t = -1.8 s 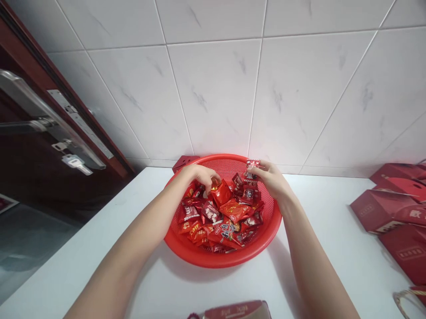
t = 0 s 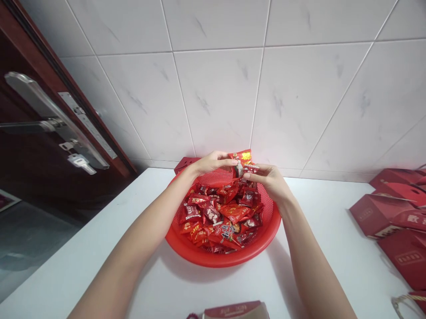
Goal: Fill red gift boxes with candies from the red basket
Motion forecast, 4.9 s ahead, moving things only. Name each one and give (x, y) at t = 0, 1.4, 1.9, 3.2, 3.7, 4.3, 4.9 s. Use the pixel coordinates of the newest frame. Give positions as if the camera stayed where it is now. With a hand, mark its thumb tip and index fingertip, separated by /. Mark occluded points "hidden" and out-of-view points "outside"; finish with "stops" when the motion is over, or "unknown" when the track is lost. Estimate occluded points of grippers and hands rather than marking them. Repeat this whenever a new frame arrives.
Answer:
red candy with white label: hidden hidden hidden (219, 201) (228, 180) (239, 164) (240, 168)
left hand: (239, 166)/(240, 168) (208, 199)/(214, 193) (214, 209)/(214, 205) (232, 196)/(232, 193) (227, 187)/(236, 177) (237, 170)/(240, 160) (237, 173)/(242, 162)
right hand: (243, 175)/(242, 170) (247, 170)/(246, 168) (246, 170)/(246, 169) (249, 169)/(249, 167) (248, 168)/(249, 166) (248, 166)/(247, 166) (245, 170)/(245, 169)

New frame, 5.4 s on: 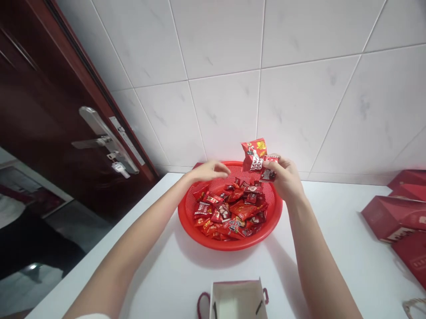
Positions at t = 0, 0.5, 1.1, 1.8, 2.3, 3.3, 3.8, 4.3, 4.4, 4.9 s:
dark red gift box with cord handles: (238, 300) (238, 300) (238, 300) (238, 300) (238, 300) outside outside outside outside (250, 307)
bunch of red candies with a red and yellow packet: (260, 158) (272, 153) (272, 154) (262, 158) (255, 187) (241, 301) (239, 315) outside stops
red candy with white label: (253, 164) (265, 161) (264, 161) (255, 169) (244, 225) hidden hidden hidden hidden hidden
small dark red wrapped candy: hidden hidden (224, 203) (230, 190) outside outside outside hidden hidden hidden
right hand: (261, 162)/(264, 164) (278, 157)/(282, 161) (277, 158)/(282, 162) (265, 164)/(268, 167) (260, 216)/(266, 209) outside unknown

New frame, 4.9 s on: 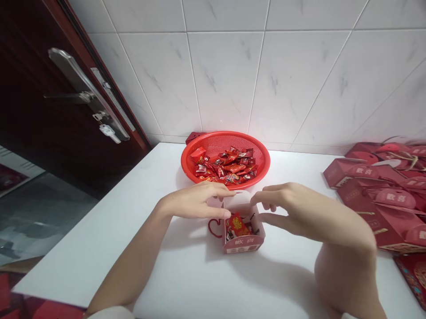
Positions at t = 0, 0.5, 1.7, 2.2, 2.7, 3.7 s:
dark red gift box with cord handles: (242, 226) (239, 229) (235, 227) (233, 226) (233, 229) (233, 232)
left hand: (232, 216)/(239, 200) (236, 216)/(238, 218) (216, 151)/(223, 146) (230, 236)/(237, 242) (239, 233)/(237, 244) (230, 233)/(215, 233)
right hand: (259, 212)/(254, 218) (245, 251)/(245, 249) (253, 234)/(252, 239) (254, 239)/(251, 250) (255, 263)/(248, 264) (245, 234)/(241, 231)

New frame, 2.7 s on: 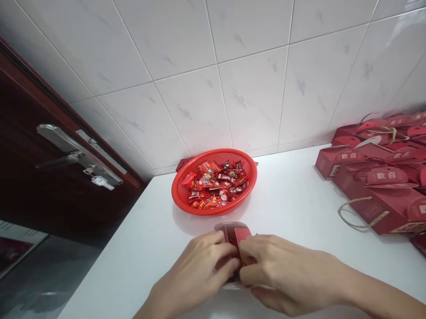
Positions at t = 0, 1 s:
left hand: (235, 259)/(237, 272) (228, 261)/(213, 265)
right hand: (257, 292)/(250, 294) (242, 258)/(238, 255)

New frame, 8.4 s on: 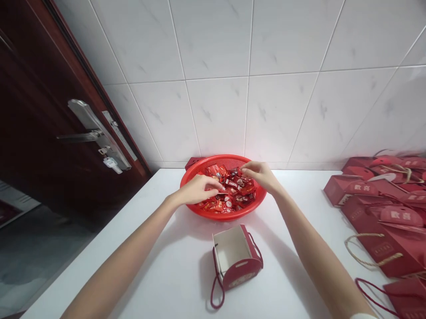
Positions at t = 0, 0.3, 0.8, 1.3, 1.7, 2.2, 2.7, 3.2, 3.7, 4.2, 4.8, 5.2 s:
bunch of red and white wrapped candies: hidden (235, 179) (234, 172) (232, 171) (239, 166) (248, 165) (248, 166) (240, 166) (241, 164) (241, 168) (240, 170) (244, 166)
left hand: (218, 192)/(225, 192) (223, 196)/(235, 192) (234, 169)/(234, 174) (239, 170)/(236, 174) (237, 163)/(236, 169) (220, 194)/(224, 179) (230, 178)/(225, 173) (229, 169)/(223, 170) (230, 164)/(229, 167) (230, 167)/(232, 173) (219, 169)/(220, 172) (224, 207)/(225, 201)
right hand: (241, 170)/(240, 171) (236, 169)/(237, 170) (240, 165)/(240, 165) (239, 167)/(236, 164) (240, 164)/(243, 166) (248, 155)/(251, 161) (247, 162)/(249, 161) (246, 161)/(246, 160) (248, 159)/(248, 160) (246, 159)/(243, 161) (244, 161)/(241, 162) (248, 157)/(247, 161)

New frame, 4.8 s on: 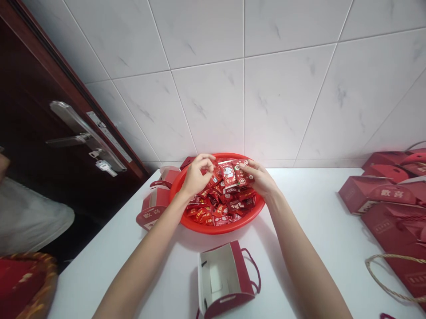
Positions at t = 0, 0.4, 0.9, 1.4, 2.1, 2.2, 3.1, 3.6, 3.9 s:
bunch of red and white wrapped candies: (234, 175) (238, 170) (238, 170) (238, 170) (242, 170) (242, 170) (241, 171) (244, 169) (243, 168)
left hand: (211, 173)/(212, 176) (219, 215)/(221, 206) (212, 220)/(227, 205) (222, 198)/(227, 187) (217, 189)/(221, 177) (214, 187)/(219, 172) (225, 202)/(222, 201) (225, 176)/(228, 173) (225, 168)/(227, 167)
right hand: (238, 165)/(237, 164) (242, 160)/(243, 163) (242, 160)/(242, 163) (242, 160)/(242, 163) (243, 159)/(243, 160) (243, 159)/(242, 160) (243, 160)/(243, 162) (247, 158)/(250, 160) (247, 159)/(250, 161)

